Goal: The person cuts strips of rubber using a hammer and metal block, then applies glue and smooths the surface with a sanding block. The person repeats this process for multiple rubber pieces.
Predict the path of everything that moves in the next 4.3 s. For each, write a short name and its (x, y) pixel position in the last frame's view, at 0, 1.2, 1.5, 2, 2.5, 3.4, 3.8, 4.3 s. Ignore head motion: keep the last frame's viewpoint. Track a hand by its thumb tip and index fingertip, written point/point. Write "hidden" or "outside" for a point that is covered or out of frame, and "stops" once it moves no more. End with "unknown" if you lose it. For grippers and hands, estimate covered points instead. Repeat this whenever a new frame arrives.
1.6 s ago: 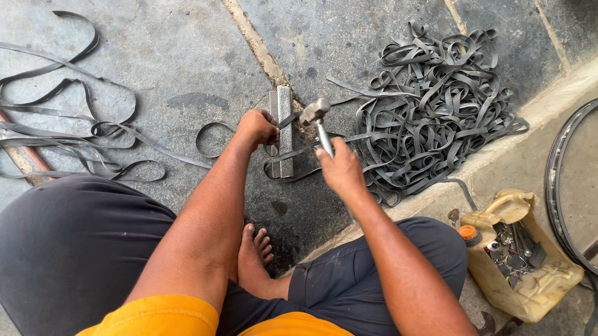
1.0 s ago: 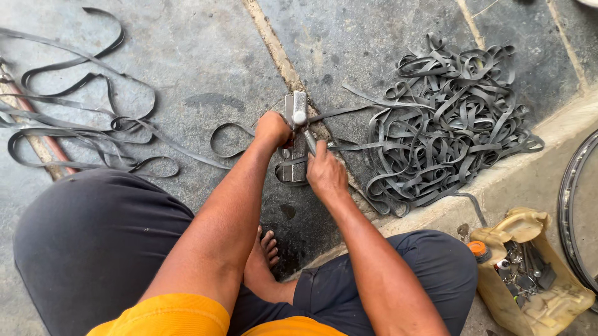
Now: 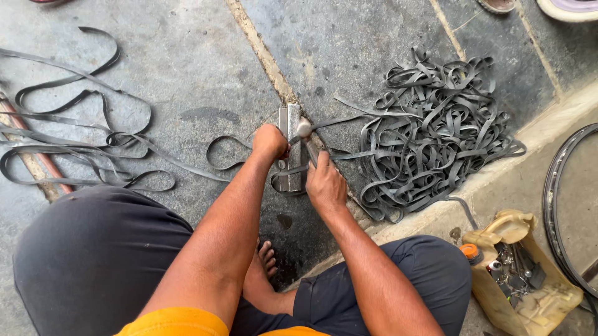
steel hammer: (310, 147) (307, 154) (315, 141) (317, 143) (315, 147) (312, 139) (316, 149) (310, 233)
right hand: (313, 163)/(323, 154) (311, 168)/(322, 155) (315, 160)/(326, 148) (315, 157)/(326, 148) (313, 163)/(325, 150) (314, 157)/(324, 147) (319, 164)/(327, 160) (325, 237)/(306, 228)

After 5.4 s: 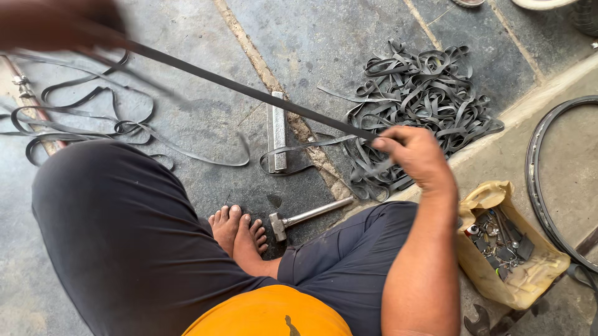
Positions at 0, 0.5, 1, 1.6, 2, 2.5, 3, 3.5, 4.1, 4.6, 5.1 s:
long black rubber strip: (252, 93) (285, 154) (254, 128) (270, 153) (276, 151) (221, 106) (228, 190) (269, 167) (275, 164) (271, 161) (288, 163)
black rubber strip: hidden hidden hidden hidden hidden hidden hidden hidden hidden (375, 148) (416, 113)
left hand: (155, 64)/(146, 55) (272, 152)/(272, 127) (158, 102)/(140, 92) (239, 142)/(238, 105) (257, 149)/(248, 149) (100, 69)/(91, 69) (223, 156)/(227, 129) (253, 176)/(248, 180) (275, 173)/(265, 170) (279, 161)/(272, 165) (290, 166)/(286, 164)
right hand: (373, 144)/(375, 145) (305, 163)/(306, 162) (346, 162)/(346, 166) (299, 166)/(300, 161) (296, 162)/(295, 164) (346, 152)/(345, 155) (249, 196)/(253, 192) (284, 167)/(286, 167) (281, 164)/(284, 165) (376, 162)/(384, 165) (415, 115)/(418, 111)

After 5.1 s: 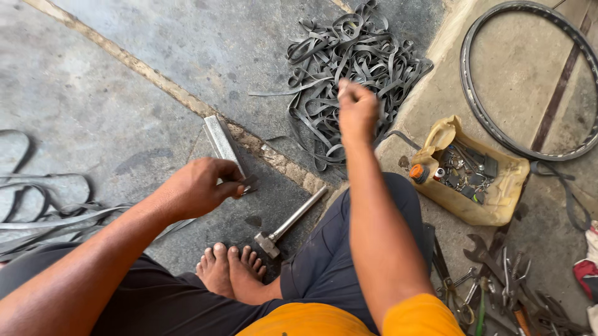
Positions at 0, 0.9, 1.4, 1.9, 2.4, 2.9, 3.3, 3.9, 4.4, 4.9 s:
long black rubber strip: (239, 185) (247, 197) (240, 193) (229, 191) (241, 189) (244, 184) (250, 181) (258, 170) stops
black rubber strip: (340, 86) (273, 138) (340, 135) (340, 135) (267, 172) (271, 168) (272, 162) (274, 147) stops
left hand: (241, 188)/(238, 187) (274, 174)/(274, 177) (262, 194)/(255, 196) (244, 194)/(238, 198) (260, 181)/(255, 185) (259, 178)/(256, 183) (262, 171)/(262, 177) (269, 154)/(269, 160) (270, 154)/(267, 162) (273, 152)/(277, 157)
right hand: (340, 88)/(341, 83) (299, 137)/(283, 116) (417, 99)/(429, 79) (424, 105)/(443, 87) (273, 176)/(263, 150) (275, 169)/(274, 158) (278, 154)/(278, 145) (285, 143)/(266, 144) (272, 150)/(263, 148) (281, 140)/(275, 142)

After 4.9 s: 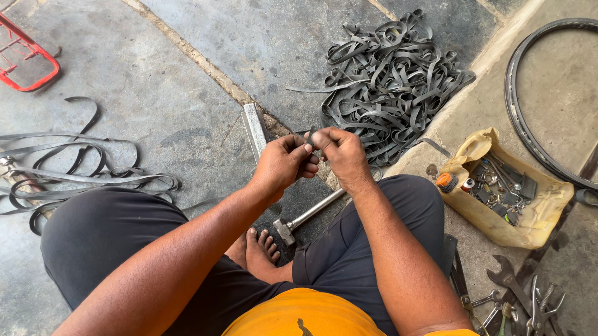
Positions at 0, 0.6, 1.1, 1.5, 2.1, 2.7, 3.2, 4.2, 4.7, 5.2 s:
long black rubber strip: (295, 161) (296, 160) (296, 149) (34, 176) (28, 177) (301, 160) (292, 153) (310, 154) (312, 155) (324, 177)
black rubber strip: (310, 138) (314, 139) (307, 140) (314, 147) (322, 154) (320, 140) (313, 132) (326, 138) (334, 143) (333, 173)
gray sanding block with wooden core: (448, 256) (448, 256) (448, 256) (448, 256) (448, 256) (448, 256) (448, 256) (456, 250) (491, 193) (399, 193)
left hand: (308, 145)/(311, 150) (308, 146)/(310, 151) (312, 147)/(303, 126) (320, 134)/(332, 152) (318, 155)/(323, 161) (312, 147)/(319, 160) (306, 142)/(311, 156) (316, 147)/(320, 153) (314, 160)/(324, 132) (326, 175)/(337, 169)
right hand: (317, 134)/(311, 136) (321, 134)/(313, 136) (315, 139)/(314, 135) (329, 151)/(324, 147) (330, 140)/(328, 147) (309, 142)/(315, 147) (307, 129)/(310, 140) (446, 233)/(472, 230) (450, 204)/(483, 199) (398, 181)/(377, 171)

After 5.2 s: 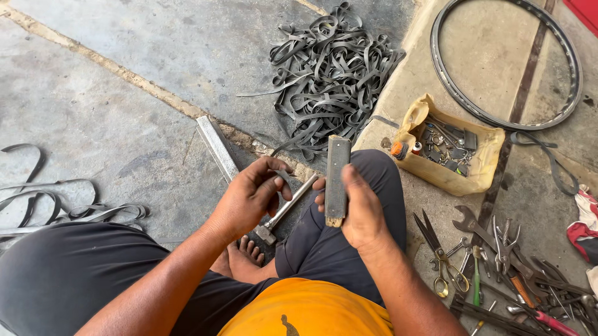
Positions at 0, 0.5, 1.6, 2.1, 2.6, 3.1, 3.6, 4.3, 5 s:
long black rubber strip: (278, 179) (277, 180) (291, 190) (295, 191) (294, 186) (290, 188) (290, 193) (304, 195) (292, 195)
black rubber strip: (285, 174) (287, 173) (268, 163) (272, 161) (276, 156) (277, 155) (283, 155) (282, 161) (279, 162)
gray sanding block with wooden core: (336, 181) (322, 186) (322, 155) (330, 150) (338, 158) (322, 193) (310, 226) (347, 157) (311, 204)
left hand: (279, 177)/(289, 170) (282, 179)/(290, 173) (298, 196)/(304, 188) (290, 194)/(294, 185) (289, 194)/(297, 184) (288, 195)/(299, 185) (290, 198)/(302, 186) (297, 203)/(308, 189) (295, 198)/(300, 191)
right hand: (345, 169)/(328, 163) (334, 176)/(320, 166) (324, 145)/(348, 118) (332, 141)/(361, 112) (335, 156)/(369, 127) (319, 182)/(343, 147) (308, 203)/(333, 160) (343, 152)/(369, 125) (305, 193)/(330, 149)

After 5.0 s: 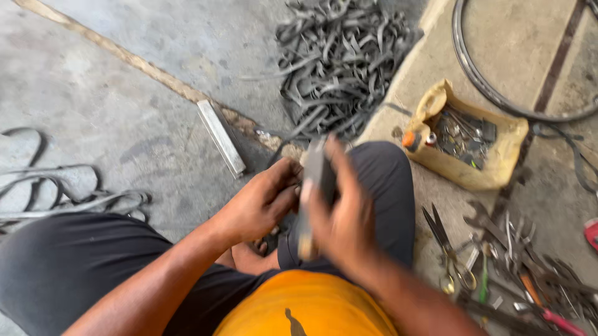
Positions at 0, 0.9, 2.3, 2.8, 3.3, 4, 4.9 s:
gray sanding block with wooden core: (315, 198) (315, 209) (331, 169) (331, 174) (335, 184) (315, 187) (308, 198)
left hand: (299, 187)/(304, 180) (299, 191)/(310, 182) (299, 179)/(307, 161) (298, 178)/(300, 181) (290, 179)/(298, 170) (299, 187)/(304, 176) (293, 186)/(304, 176)
right hand: (309, 184)/(337, 136) (307, 196)/(334, 147) (309, 168)/(324, 133) (315, 170)/(326, 136) (322, 177)/(354, 130) (308, 177)/(336, 135) (301, 178)/(325, 133)

